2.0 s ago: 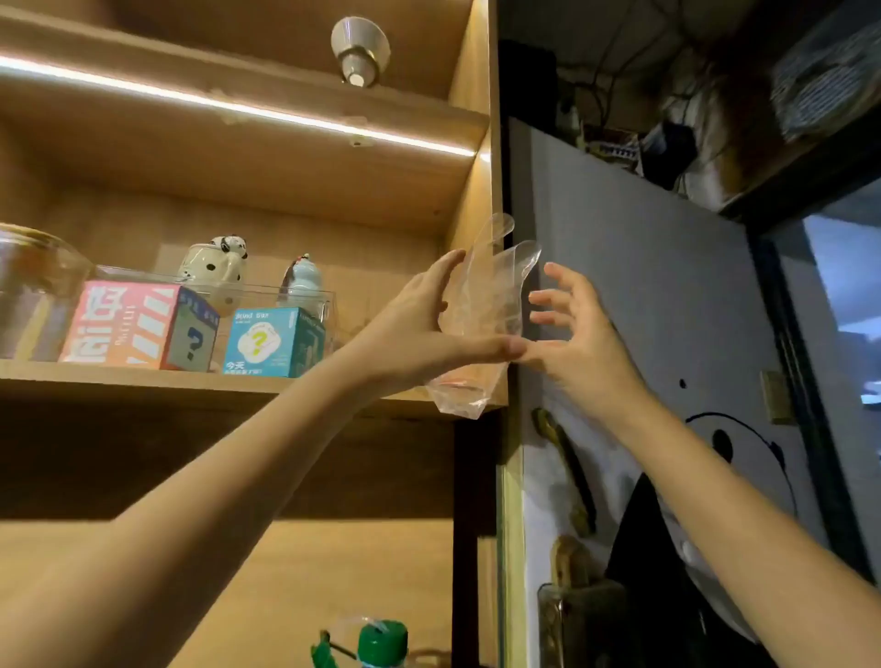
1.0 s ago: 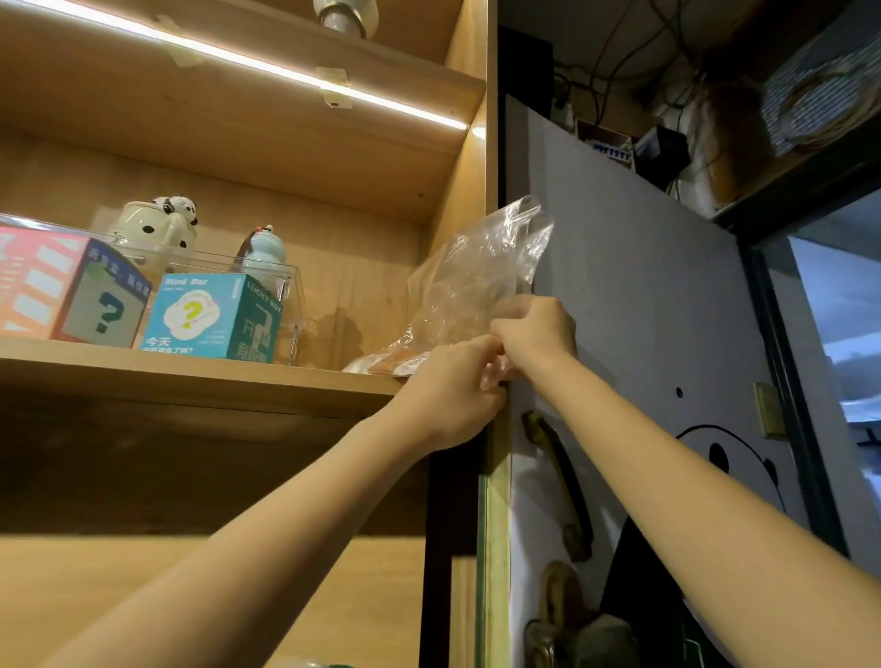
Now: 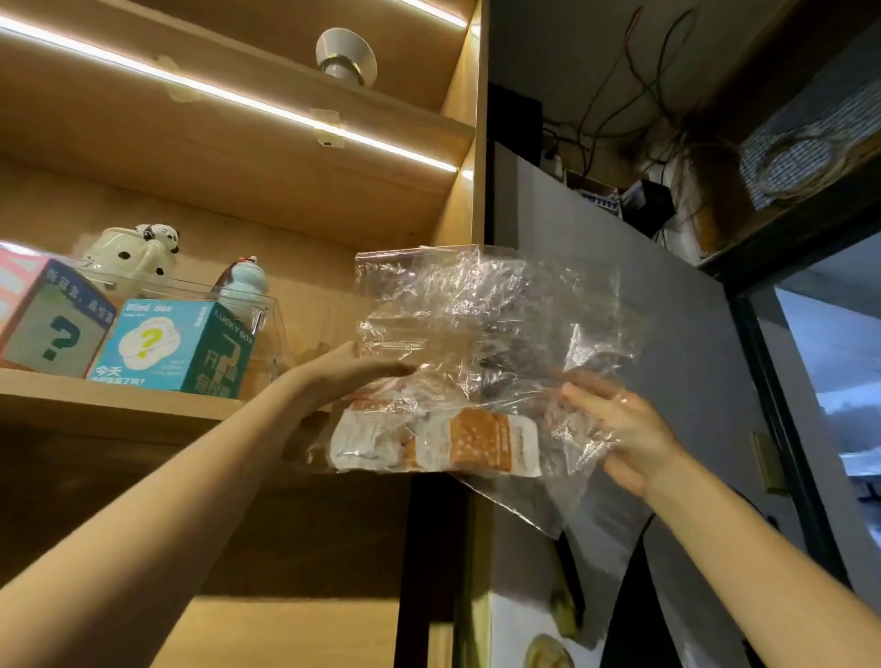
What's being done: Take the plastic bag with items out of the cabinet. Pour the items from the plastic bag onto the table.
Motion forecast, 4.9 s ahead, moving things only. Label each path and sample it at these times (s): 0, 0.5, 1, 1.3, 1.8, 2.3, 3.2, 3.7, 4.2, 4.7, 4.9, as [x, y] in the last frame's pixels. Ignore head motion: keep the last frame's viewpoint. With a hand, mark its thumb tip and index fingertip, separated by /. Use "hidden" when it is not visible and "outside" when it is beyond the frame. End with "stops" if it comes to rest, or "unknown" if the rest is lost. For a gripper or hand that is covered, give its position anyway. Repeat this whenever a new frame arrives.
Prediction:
clear plastic bag: [475, 379] [476, 383] [446, 373] [401, 522] hidden hidden hidden hidden hidden hidden hidden
clear plastic bag with red sachets: [420, 337] [400, 354] [368, 381] [275, 582] hidden hidden hidden hidden hidden hidden hidden
bunch of brown and white sugar packets: [438, 441] [439, 468] [403, 502] outside hidden hidden hidden hidden hidden hidden hidden
left hand: [431, 363]/[390, 354] [413, 362]/[390, 359] [365, 362]/[368, 366] [256, 519]/[281, 524] unknown
right hand: [557, 390]/[558, 376] [562, 390]/[549, 376] [552, 384]/[539, 362] [552, 501]/[522, 474] unknown

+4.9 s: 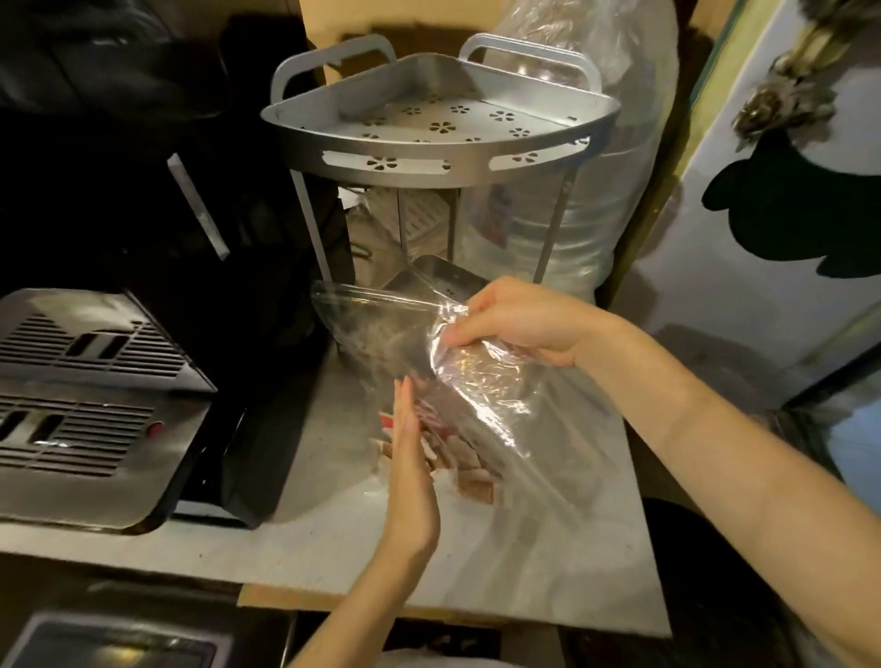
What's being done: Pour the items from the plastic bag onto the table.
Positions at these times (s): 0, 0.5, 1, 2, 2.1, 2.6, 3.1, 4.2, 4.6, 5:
clear plastic bag: [475, 406] [437, 441] [485, 493] [496, 492] [495, 492] [495, 495] [489, 489] [491, 482] [528, 479] [535, 483]
clear plastic bag with red sachets: [447, 441] [387, 455] [414, 469] [421, 481] stops
bunch of brown and white sugar packets: [461, 471] [338, 438] [402, 451] [416, 441] stops
left hand: [417, 407]/[406, 368] [391, 395]/[385, 357] [505, 468]/[493, 421] [520, 434]/[511, 389] [522, 435]/[511, 388] [523, 435]/[509, 386] [524, 438]/[511, 388] [569, 531]/[569, 477] [566, 533]/[570, 481] [568, 511]/[567, 475]
right hand: [439, 341]/[462, 353] [462, 378]/[454, 384] [560, 461]/[564, 446] [532, 389]/[529, 351] [534, 387]/[530, 352] [548, 377]/[543, 378] [604, 380]/[601, 374] [583, 472]/[579, 487] [658, 481]/[653, 485] [675, 488]/[679, 472]

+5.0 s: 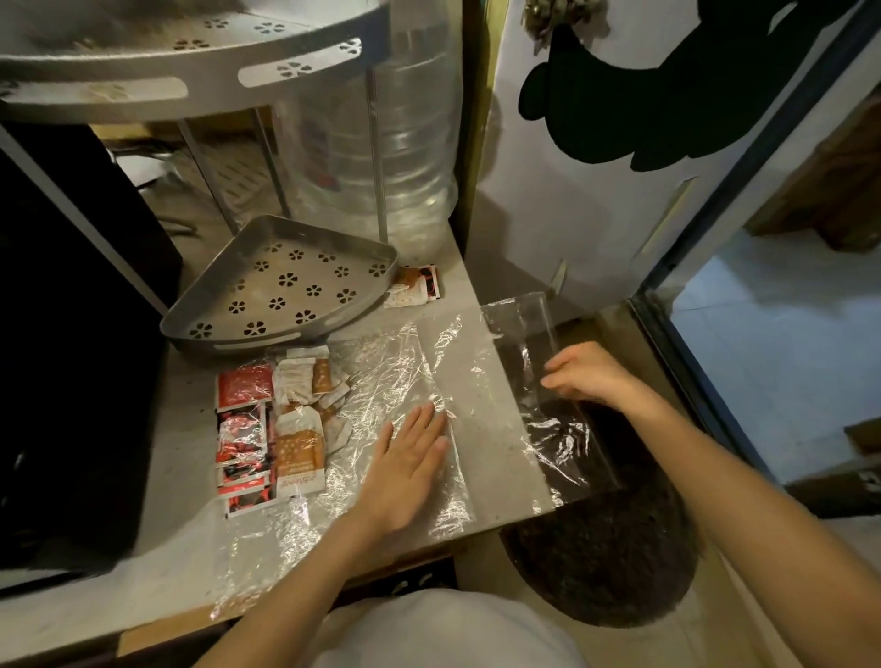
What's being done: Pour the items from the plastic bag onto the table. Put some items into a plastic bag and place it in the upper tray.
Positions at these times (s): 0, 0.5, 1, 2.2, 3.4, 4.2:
clear plastic bag: [420, 420] [368, 442] [350, 461] [366, 412] [246, 36] hidden
bunch of brown and white sugar packets: [306, 420] [310, 387] [315, 402] [344, 351] outside hidden
left hand: [445, 436]/[445, 403] [333, 418]/[315, 389] [316, 437]/[267, 424] [245, 319]/[300, 335] outside unknown
right hand: [541, 385]/[544, 370] [374, 341]/[361, 309] [300, 399]/[297, 339] [359, 335]/[348, 335] outside unknown

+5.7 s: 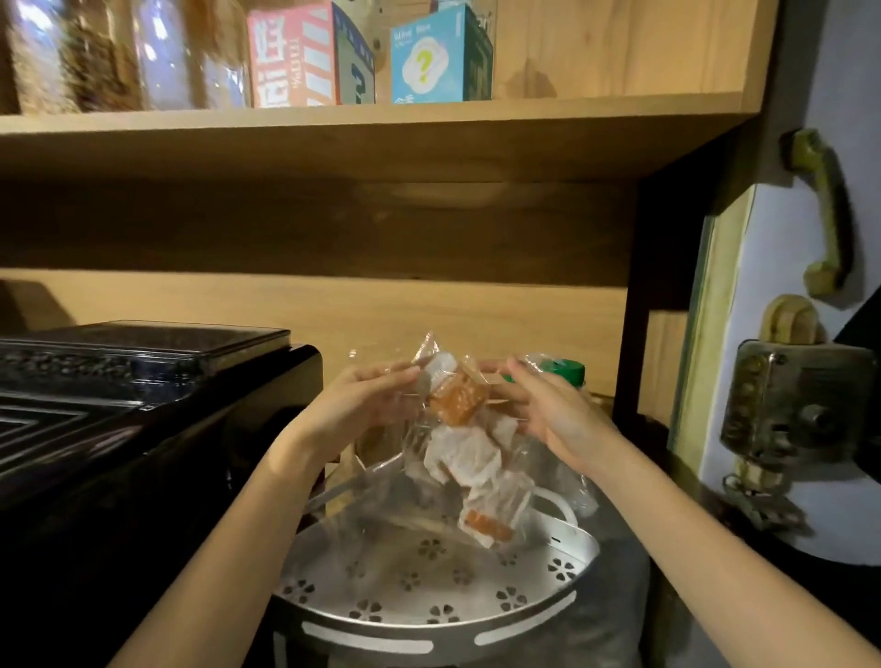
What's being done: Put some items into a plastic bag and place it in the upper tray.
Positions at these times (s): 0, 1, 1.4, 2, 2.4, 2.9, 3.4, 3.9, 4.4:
clear plastic bag: [440, 461] [453, 439] [463, 445] [448, 404] [442, 359] [477, 305] [535, 302] [585, 505] outside
bunch of brown and white sugar packets: [468, 448] [485, 510] [481, 503] [469, 497] [479, 550] [494, 578] stops
left hand: [415, 367]/[434, 356] [387, 414]/[394, 413] [379, 391]/[381, 387] [382, 405]/[379, 392] [368, 363]/[365, 355] [370, 280]/[373, 277] [401, 296]/[417, 292] [433, 413]/[448, 372] [564, 600]/[560, 559]
right hand: [512, 355]/[479, 361] [550, 330]/[528, 338] [521, 463]/[507, 458] [531, 404]/[517, 401] [541, 354]/[527, 350] [591, 274]/[575, 268] [662, 281]/[644, 308] [728, 443]/[743, 421] outside

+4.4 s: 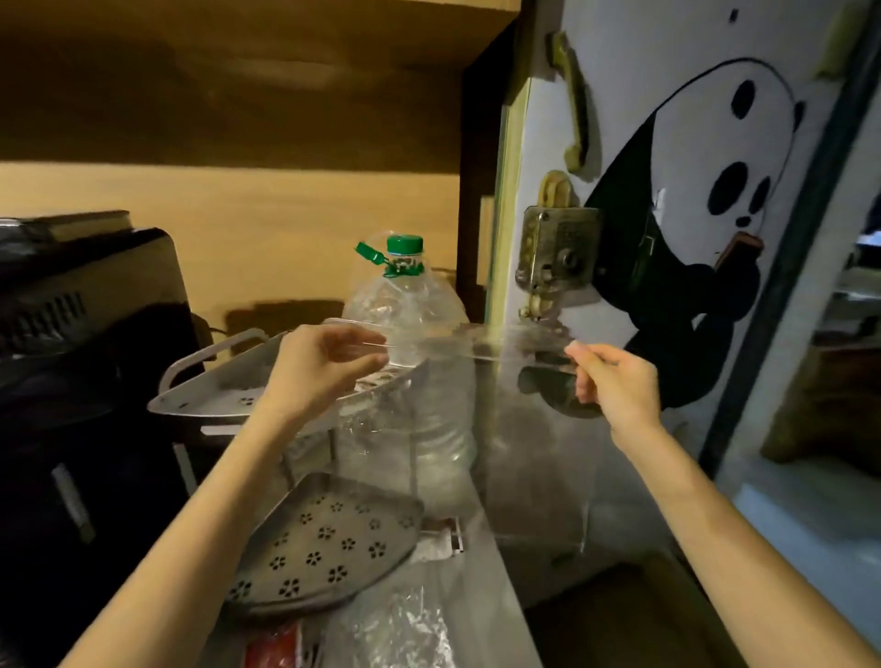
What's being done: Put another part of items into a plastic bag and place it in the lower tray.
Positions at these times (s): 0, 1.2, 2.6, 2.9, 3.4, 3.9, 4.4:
clear plastic bag: [475, 413] [415, 629] outside outside outside outside outside
clear plastic bag with red sachets: [351, 640] [351, 640] [351, 640] outside outside outside [372, 667]
left hand: [387, 359]/[385, 339] [313, 577]/[351, 575] outside/[270, 641] outside/[269, 645] outside/[272, 630] outside/[262, 642] outside/[280, 654]
right hand: [574, 344]/[567, 362] [477, 565]/[466, 553] outside [394, 650]/[413, 599] [412, 650]/[427, 652] [405, 617]/[400, 607] [388, 551]/[377, 546]

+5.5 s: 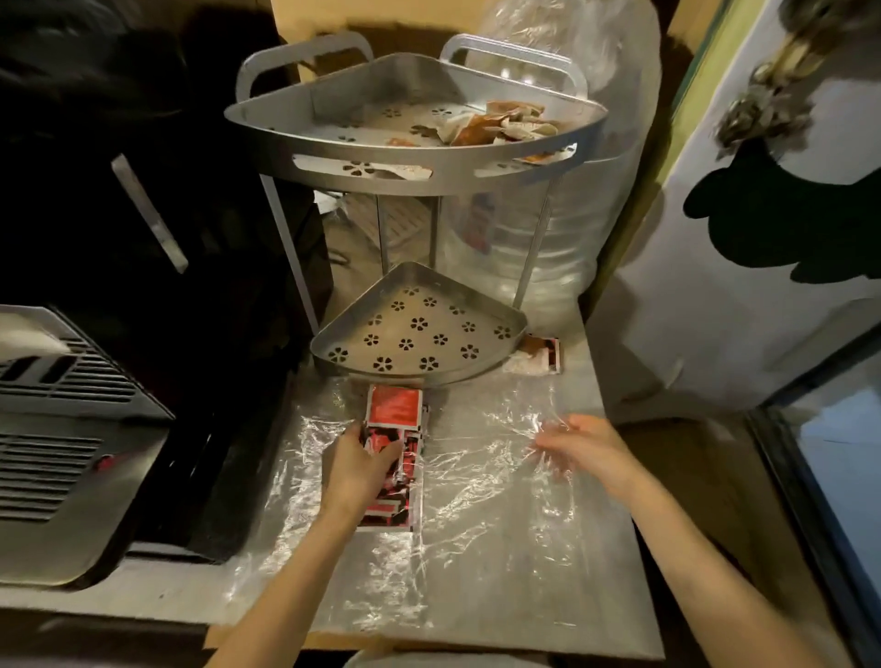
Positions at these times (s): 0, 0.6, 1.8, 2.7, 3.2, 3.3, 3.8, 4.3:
clear plastic bag with red sachets: [454, 475] [447, 485] [452, 488] [455, 492] [488, 480] [490, 478] [456, 477] [424, 470]
left hand: [400, 440]/[387, 430] [500, 425]/[475, 380] [506, 438]/[486, 390] [542, 557]/[541, 494] [534, 552]/[536, 497] [535, 553]/[537, 498] [492, 488]/[503, 473] [409, 474]/[366, 461]
right hand: [535, 444]/[537, 437] [501, 409]/[506, 355] [597, 403]/[593, 403] [549, 499]/[543, 500] [646, 496]/[638, 487] [654, 495]/[646, 482] [557, 419]/[561, 378] [404, 457]/[396, 386]

